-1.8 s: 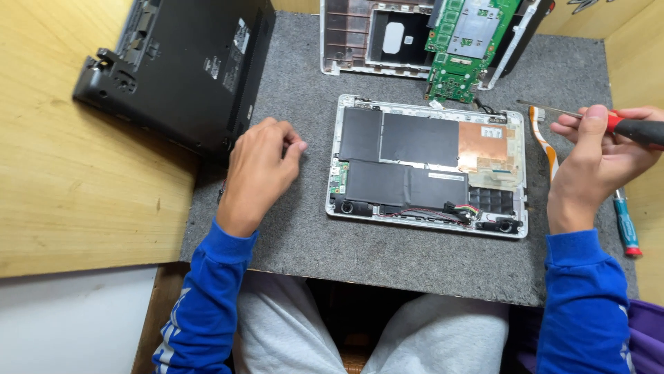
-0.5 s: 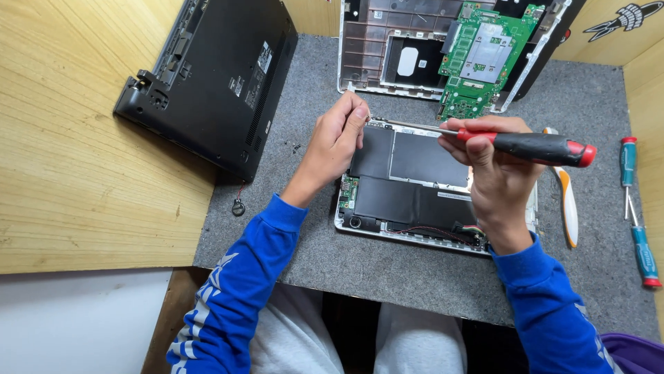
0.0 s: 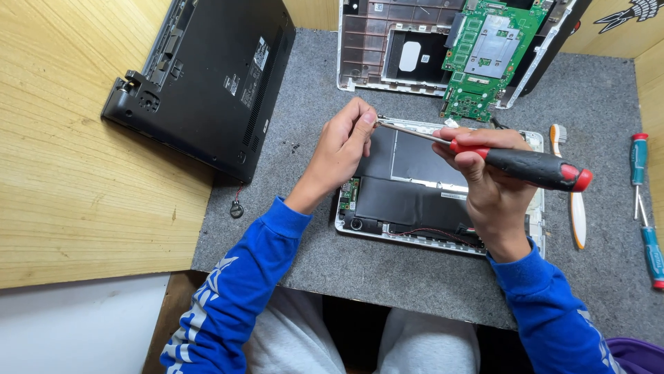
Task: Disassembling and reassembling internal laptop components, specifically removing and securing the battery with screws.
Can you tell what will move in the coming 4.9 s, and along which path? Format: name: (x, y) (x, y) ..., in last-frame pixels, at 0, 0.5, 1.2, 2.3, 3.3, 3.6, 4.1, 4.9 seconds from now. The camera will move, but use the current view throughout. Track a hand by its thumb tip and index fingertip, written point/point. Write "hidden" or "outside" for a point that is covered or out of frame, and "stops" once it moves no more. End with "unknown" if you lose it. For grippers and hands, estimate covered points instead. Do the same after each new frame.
red and black screwdriver: (482, 155) (474, 155) (484, 144) (467, 94) (421, 89) (429, 86) (431, 81) (438, 99)
white laptop chassis with battery: (440, 187) (440, 187) (440, 187) (452, 203) stops
left hand: (371, 114)/(369, 131) (372, 114)/(368, 131) (355, 103)/(360, 100) (385, 171)/(393, 145) (401, 137)/(405, 134) (406, 136)/(407, 128) (405, 133)/(409, 133) (412, 135)/(406, 142)
right hand: (464, 155)/(462, 143) (458, 157)/(455, 143) (473, 143)/(473, 130) (434, 92)/(441, 98) (404, 104)/(415, 72) (388, 102)/(423, 96) (406, 103)/(411, 73) (399, 113)/(412, 98)

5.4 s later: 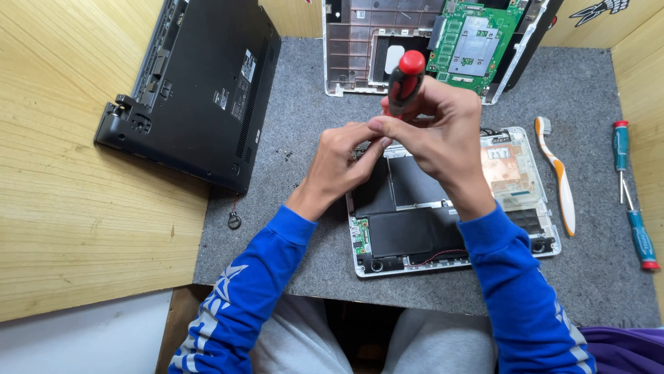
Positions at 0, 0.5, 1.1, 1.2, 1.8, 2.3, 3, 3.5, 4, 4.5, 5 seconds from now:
red and black screwdriver: (399, 96) (464, 109) (410, 105) (415, 99) (487, 107) (481, 122) (459, 141) (440, 142) (414, 152) (397, 142) (354, 135)
white laptop chassis with battery: (451, 204) (451, 204) (451, 204) (451, 204) (451, 204) (451, 204) (451, 204) (439, 186) (438, 187) (436, 189) (442, 187)
left hand: (390, 141)/(390, 143) (300, 107)/(303, 122) (294, 191)/(290, 191) (290, 187)/(288, 191) (342, 118)/(356, 132) (352, 124)/(363, 140) (354, 126)/(361, 141) (349, 142)/(352, 125) (357, 167)/(355, 136) (352, 163)/(356, 149) (355, 177)/(346, 174)
right hand: (370, 121)/(385, 106) (452, 88)/(450, 104) (407, 82)/(401, 104) (417, 75)/(408, 98) (461, 102)/(473, 92) (472, 114)/(475, 111) (423, 135)/(443, 129) (405, 143)/(420, 138) (381, 155)/(396, 149) (362, 151)/(378, 146) (337, 157)/(336, 118)

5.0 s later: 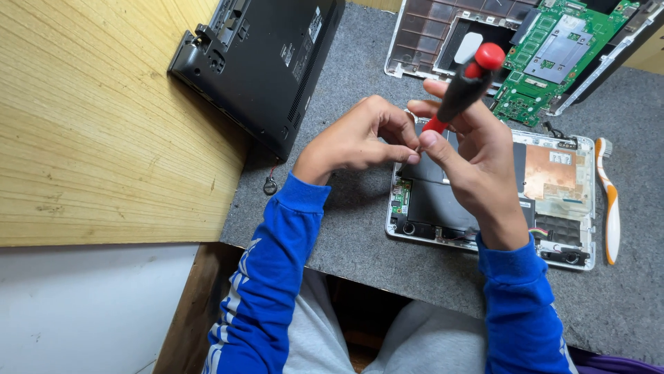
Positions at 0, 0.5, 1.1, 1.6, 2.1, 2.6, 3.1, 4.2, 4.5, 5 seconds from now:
red and black screwdriver: (444, 116) (435, 119) (450, 130) (448, 123) (455, 122) (456, 127) (462, 119) (472, 124) (460, 130) (460, 128)
left hand: (423, 162)/(413, 157) (416, 163)/(423, 158) (421, 168)/(432, 153) (422, 168)/(427, 156) (423, 164)/(434, 160) (427, 160)/(426, 150) (469, 219)/(438, 211) (626, 342)/(625, 340) (435, 165)/(432, 155) (431, 162)/(435, 166)
right hand: (420, 137)/(427, 94) (432, 139)/(430, 102) (420, 156)/(429, 126) (412, 141)/(436, 116) (426, 139)/(429, 114) (420, 137)/(443, 115) (418, 132)/(450, 121) (428, 133)/(457, 136) (423, 134)/(454, 141) (430, 139)/(453, 130)

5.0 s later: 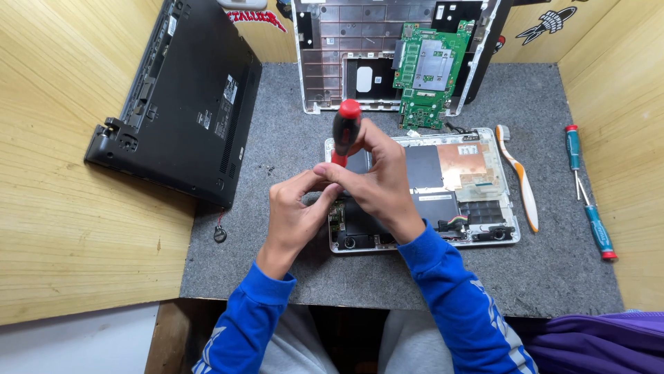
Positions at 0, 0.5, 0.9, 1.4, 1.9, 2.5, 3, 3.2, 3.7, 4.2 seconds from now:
red and black screwdriver: (341, 149) (328, 155) (315, 139) (296, 134) (317, 144) (341, 157) (344, 156) (338, 157) (267, 129) (346, 159)
orange and white toothbrush: (520, 175) (520, 175) (520, 175) (522, 164) (351, 242) (398, 275) (420, 253) (391, 267) (547, 194) (472, 205)
left hand: (338, 180)/(340, 183) (330, 179)/(333, 189) (323, 165)/(334, 176) (310, 168)/(316, 183) (316, 176)/(324, 187) (327, 182)/(330, 196) (327, 185)/(332, 196) (324, 184)/(329, 195) (275, 163)/(295, 166) (328, 186)/(330, 210)
right hand: (320, 163)/(337, 151) (310, 175)/(315, 161) (359, 156)/(371, 134) (527, 183)/(526, 172) (367, 258)/(365, 253) (416, 281)/(421, 290) (418, 275)/(415, 276) (406, 277)/(405, 276) (559, 207)/(558, 198) (471, 219)/(469, 218)

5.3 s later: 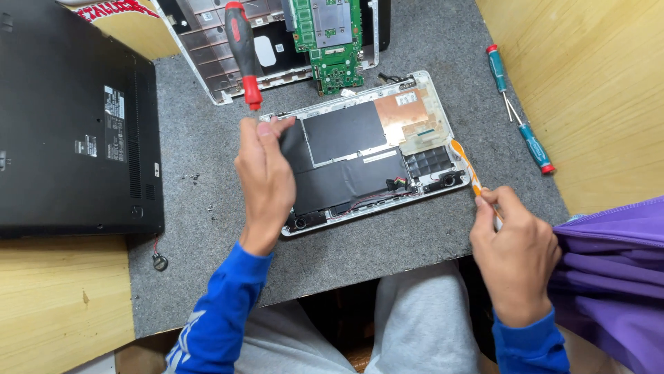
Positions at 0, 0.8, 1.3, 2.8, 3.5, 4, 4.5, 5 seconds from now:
red and black screwdriver: (250, 85) (304, 73) (311, 76) (314, 80) (314, 85) stops
orange and white toothbrush: (476, 186) (422, 229) (436, 209) (446, 138) (432, 120) (425, 134) (423, 129) (407, 142)
white laptop chassis with battery: (365, 156) (352, 149) (353, 150) (350, 152) (349, 156) stops
left hand: (263, 124)/(275, 144) (296, 106)/(296, 118) (296, 107)/(297, 119) (300, 109)/(298, 113) (299, 114)/(296, 115) stops
right hand: (472, 209)/(474, 208) (434, 245)/(434, 241) (435, 228)/(440, 228) (455, 149)/(457, 151) (442, 134)/(443, 140) (437, 143)/(438, 147) (433, 139)/(435, 141) (420, 152)/(421, 154)

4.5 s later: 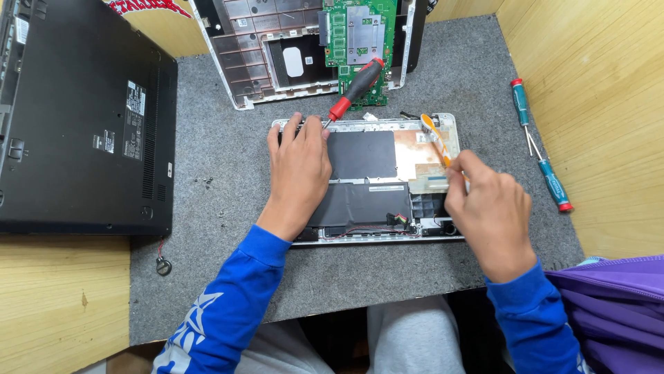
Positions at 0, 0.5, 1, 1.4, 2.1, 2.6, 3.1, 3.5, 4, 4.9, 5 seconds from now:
red and black screwdriver: (342, 105) (342, 106) (342, 107) (342, 108) (340, 110) (340, 109) (341, 110) (340, 108) (343, 110) (329, 101) (307, 84)
orange and white toothbrush: (447, 160) (430, 171) (441, 159) (427, 161) (422, 163) (422, 162) (406, 167) (445, 131) (449, 149) (426, 127) (434, 128)
left hand: (325, 132)/(320, 134) (325, 134)/(320, 135) (324, 134)/(319, 134) (324, 136)/(319, 135) (323, 135)/(318, 136) (323, 135)/(318, 137) (323, 134)/(318, 139) (320, 135)/(320, 140) (323, 137)/(322, 138) (311, 125)/(309, 135) (296, 119)/(294, 132)
right hand: (457, 171)/(458, 172) (443, 182)/(444, 185) (447, 174)/(448, 175) (435, 173)/(435, 176) (431, 178)/(434, 179) (432, 176)/(436, 177) (418, 179)/(422, 181) (455, 139)/(460, 140) (460, 155)/(464, 155) (445, 108)/(453, 134) (453, 110)/(460, 132)

